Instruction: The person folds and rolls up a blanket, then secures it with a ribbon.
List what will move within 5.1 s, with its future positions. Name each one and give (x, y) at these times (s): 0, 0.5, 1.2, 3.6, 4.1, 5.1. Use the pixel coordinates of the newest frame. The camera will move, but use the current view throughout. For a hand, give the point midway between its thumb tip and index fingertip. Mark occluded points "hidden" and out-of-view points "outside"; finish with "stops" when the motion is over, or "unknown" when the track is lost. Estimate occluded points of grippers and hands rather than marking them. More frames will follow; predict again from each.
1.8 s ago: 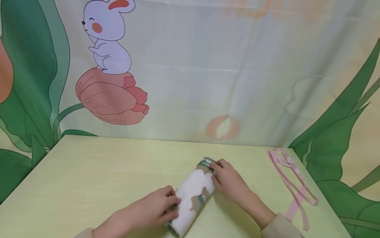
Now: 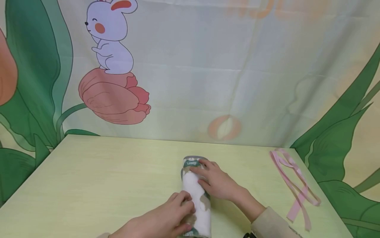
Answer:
pink satin ribbon: (295, 184) (295, 184) (295, 184) (284, 175) (287, 187) (227, 193)
left hand: (189, 209) (188, 211) (188, 215) (179, 213) (179, 213) (176, 211)
right hand: (189, 168) (190, 169) (192, 174) (272, 172) (251, 155) (199, 149)

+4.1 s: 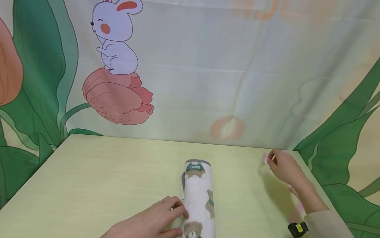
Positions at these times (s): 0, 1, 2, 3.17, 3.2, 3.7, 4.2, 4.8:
pink satin ribbon: (291, 188) (233, 193) (219, 201) (213, 197) (213, 197) (208, 185) (200, 172) (193, 160)
left hand: (182, 213) (179, 211) (172, 208) (174, 193) (174, 193) (166, 183) (155, 167) (130, 151)
right hand: (254, 156) (203, 150) (204, 174) (213, 194) (213, 194) (222, 179) (233, 168) (244, 160)

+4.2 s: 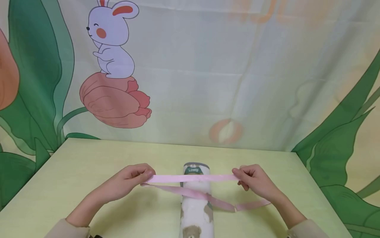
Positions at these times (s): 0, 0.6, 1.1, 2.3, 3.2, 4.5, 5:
pink satin ribbon: (196, 178) (189, 165) (187, 160) (185, 160) (189, 157) (180, 168) (180, 167)
left hand: (152, 171) (127, 155) (112, 148) (97, 144) (107, 143) (115, 154) (125, 156)
right hand: (231, 172) (243, 163) (253, 159) (266, 154) (261, 148) (259, 164) (249, 163)

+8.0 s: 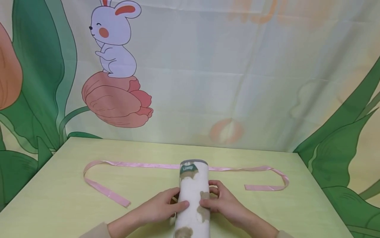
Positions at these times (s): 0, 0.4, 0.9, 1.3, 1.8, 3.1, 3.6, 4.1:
rolled white bear-print blanket: (194, 204) (194, 198) (192, 189) (192, 178) (191, 167) (192, 168) (192, 167) (195, 162)
left hand: (185, 190) (184, 181) (181, 171) (181, 161) (180, 154) (181, 157) (185, 155) (188, 152)
right hand: (197, 183) (197, 178) (197, 171) (196, 164) (197, 158) (195, 161) (194, 159) (197, 150)

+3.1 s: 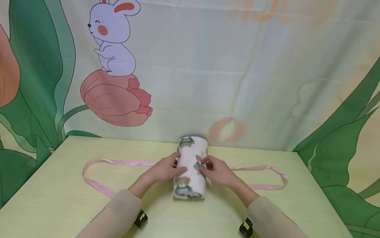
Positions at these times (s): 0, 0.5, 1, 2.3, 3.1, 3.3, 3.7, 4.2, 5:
left hand: (180, 156) (184, 154) (187, 151) (179, 149) (180, 149) (180, 149) (181, 149) (182, 144) (181, 148)
right hand: (195, 160) (194, 158) (197, 149) (196, 156) (195, 156) (195, 157) (193, 154) (193, 154) (197, 158)

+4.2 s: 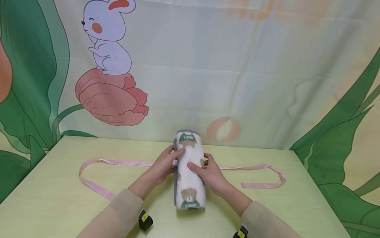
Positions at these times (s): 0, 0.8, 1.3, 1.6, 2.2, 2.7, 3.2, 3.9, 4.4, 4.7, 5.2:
rolled white bear-print blanket: (190, 169) (190, 168) (184, 169) (184, 169) (188, 173) (191, 182) (191, 194) (191, 202) stops
pink satin ribbon: (147, 164) (147, 164) (205, 167) (206, 167) (208, 165) (212, 178) (210, 189) (214, 191) (212, 195) stops
left hand: (179, 144) (178, 148) (170, 152) (172, 157) (175, 166) (178, 174) (178, 182) (175, 186) (163, 187) (153, 183) (135, 172)
right hand: (190, 154) (194, 157) (210, 163) (211, 166) (210, 161) (197, 171) (196, 184) (207, 183) (225, 187) (235, 183) (248, 169)

